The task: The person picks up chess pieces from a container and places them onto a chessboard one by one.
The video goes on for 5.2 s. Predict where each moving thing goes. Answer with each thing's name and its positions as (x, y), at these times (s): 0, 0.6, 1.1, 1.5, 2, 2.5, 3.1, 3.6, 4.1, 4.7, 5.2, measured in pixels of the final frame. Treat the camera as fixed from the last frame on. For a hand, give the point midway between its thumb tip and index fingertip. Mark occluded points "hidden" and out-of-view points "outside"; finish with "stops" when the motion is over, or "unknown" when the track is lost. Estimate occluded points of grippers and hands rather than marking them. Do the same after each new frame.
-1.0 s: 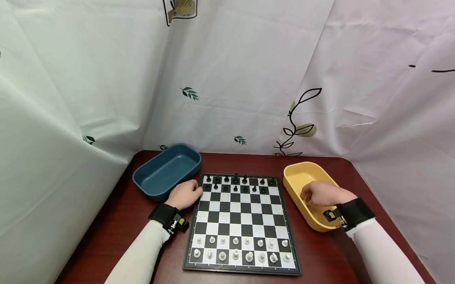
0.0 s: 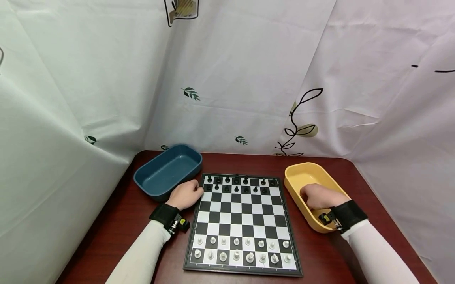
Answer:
black chess pawn: hidden hidden hidden hidden (305, 181) (299, 173) (282, 175) (274, 183) (274, 189) stops
right hand: (311, 205) (307, 203) (308, 200) (307, 195) (306, 183) (300, 174) (284, 178) (276, 186) (277, 190) (277, 191) (280, 187)

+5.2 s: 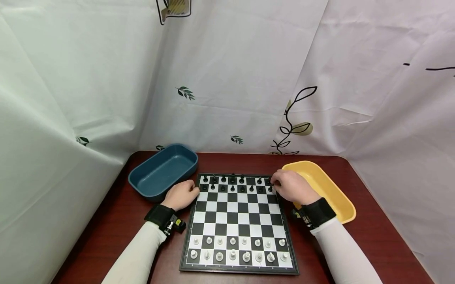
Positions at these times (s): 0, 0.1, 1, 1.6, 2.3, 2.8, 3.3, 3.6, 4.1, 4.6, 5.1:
black chess bishop: (311, 214) (311, 214) (311, 214) (311, 214) hidden hidden (304, 194) (301, 184) (291, 176) (279, 174) (261, 174)
right hand: (276, 186) (278, 184) (300, 187) (309, 208) (317, 215) (315, 214) (309, 200) (306, 190) (296, 180) (283, 176) (263, 176)

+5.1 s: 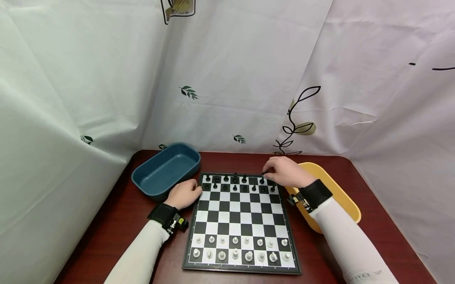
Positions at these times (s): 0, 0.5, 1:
black chess bishop: (264, 174) (254, 177) (253, 179)
right hand: (266, 176) (256, 179) (254, 180)

